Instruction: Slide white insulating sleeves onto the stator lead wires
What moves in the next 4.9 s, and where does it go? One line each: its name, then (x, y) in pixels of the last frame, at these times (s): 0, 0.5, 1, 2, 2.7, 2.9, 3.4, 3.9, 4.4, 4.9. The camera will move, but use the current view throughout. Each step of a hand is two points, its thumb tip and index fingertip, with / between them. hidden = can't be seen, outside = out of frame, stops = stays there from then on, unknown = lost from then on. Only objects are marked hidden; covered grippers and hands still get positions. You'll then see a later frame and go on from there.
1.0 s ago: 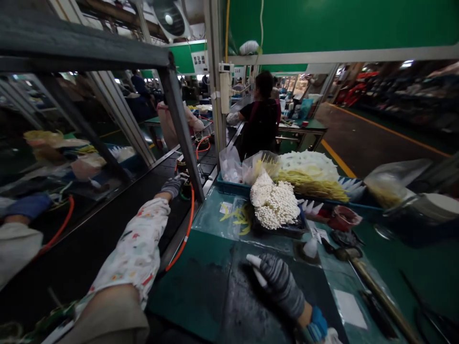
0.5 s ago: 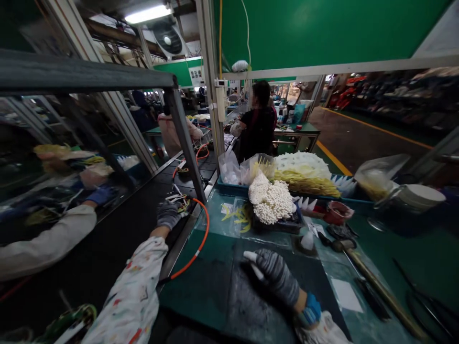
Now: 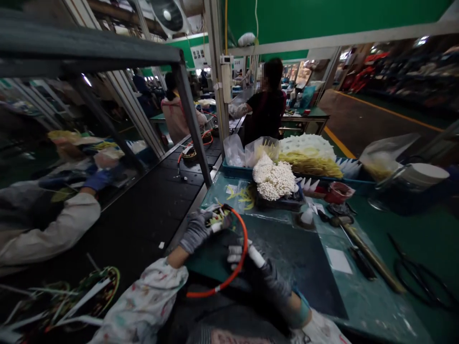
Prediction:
copper-wound stator with orange cable: (219, 220) (244, 237) (243, 240) (250, 238) (269, 252) (269, 253) (276, 254) (284, 257) (267, 250) (254, 243)
black-handled screwdriver: (361, 260) (361, 260) (361, 260) (361, 260) (330, 265) (323, 265) (299, 269) (294, 274) (289, 278) (283, 271)
left hand: (223, 223)/(216, 218) (246, 257)/(246, 245) (248, 260)/(244, 248) unknown
right hand: (249, 248)/(237, 244) (290, 253)/(288, 240) (256, 254)/(248, 238) (269, 251)/(260, 236) (350, 260)/(354, 246) (360, 265)/(359, 250) (302, 278)/(294, 271) (291, 280)/(288, 283) (302, 300)/(285, 280) (297, 280)/(284, 261)

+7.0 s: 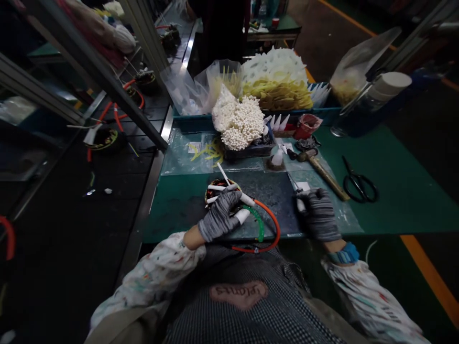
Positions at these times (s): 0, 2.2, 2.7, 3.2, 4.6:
black-handled screwdriver: (296, 191) (316, 177) stops
curved yellow insulating strip: hidden hidden (193, 162) hidden (250, 192)
left hand: (244, 210)/(252, 207) (197, 161)/(191, 160) (193, 170)/(190, 166) (180, 162)/(184, 160) unknown

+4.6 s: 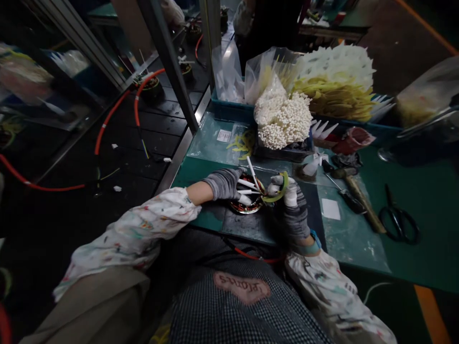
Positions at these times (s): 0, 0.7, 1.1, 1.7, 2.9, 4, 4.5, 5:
copper-wound stator with orange cable: (246, 195) (230, 200) (229, 200) (230, 199) (249, 199) (242, 191) (233, 183) (235, 184)
right hand: (288, 181)/(271, 181) (224, 218)/(219, 210) (222, 216)/(219, 213) (239, 225)/(228, 219) (253, 211)/(256, 187) (242, 203)/(236, 195) (258, 179)/(257, 170) (327, 139)/(330, 140)

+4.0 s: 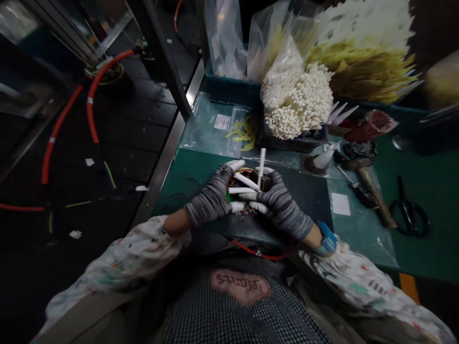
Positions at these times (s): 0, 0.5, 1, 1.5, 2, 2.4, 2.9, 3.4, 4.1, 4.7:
copper-wound stator with orange cable: (246, 189) (236, 181) (238, 182) (239, 183) (238, 182) (236, 186) stops
thin white cable tie: hidden hidden (340, 131) (260, 214) (253, 211) (248, 209) (246, 206) (246, 207) (246, 197) (249, 197)
left hand: (242, 204)/(245, 164) (236, 202)/(244, 194) (247, 208)/(245, 193) (247, 205)/(241, 195) (247, 201)/(245, 196) (245, 203)/(248, 194) (247, 204)/(242, 199) (247, 204)/(241, 198) stops
right hand: (246, 202)/(238, 193) (266, 177)/(264, 166) (365, 130)/(365, 130) (297, 222)/(302, 221) (239, 188)/(241, 187) (245, 188)/(241, 190) (251, 198)/(248, 195) (247, 194)/(245, 190) (248, 213)/(244, 210) (256, 214)/(252, 220)

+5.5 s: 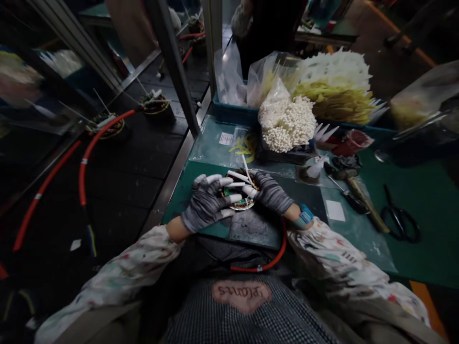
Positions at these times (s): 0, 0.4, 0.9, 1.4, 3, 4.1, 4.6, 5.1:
copper-wound stator with orange cable: (240, 191) (240, 201) (243, 195) (243, 194) (242, 198) (245, 196) (243, 196) (246, 193)
left hand: (235, 208)/(236, 198) (232, 220)/(232, 212) (250, 214)/(241, 207) (249, 214)/(242, 206) (247, 214)/(241, 207) (248, 214)/(242, 208) (233, 210)/(228, 198) (247, 188)/(245, 171)
right hand: (245, 188)/(245, 173) (250, 187)/(243, 177) (272, 150)/(270, 147) (271, 152)/(267, 149) unknown

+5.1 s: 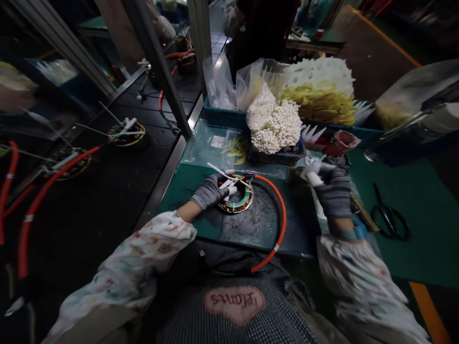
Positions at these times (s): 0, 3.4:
copper-wound stator with orange cable: (236, 194) (255, 198)
left hand: (236, 189)/(235, 172) (252, 212)/(264, 181)

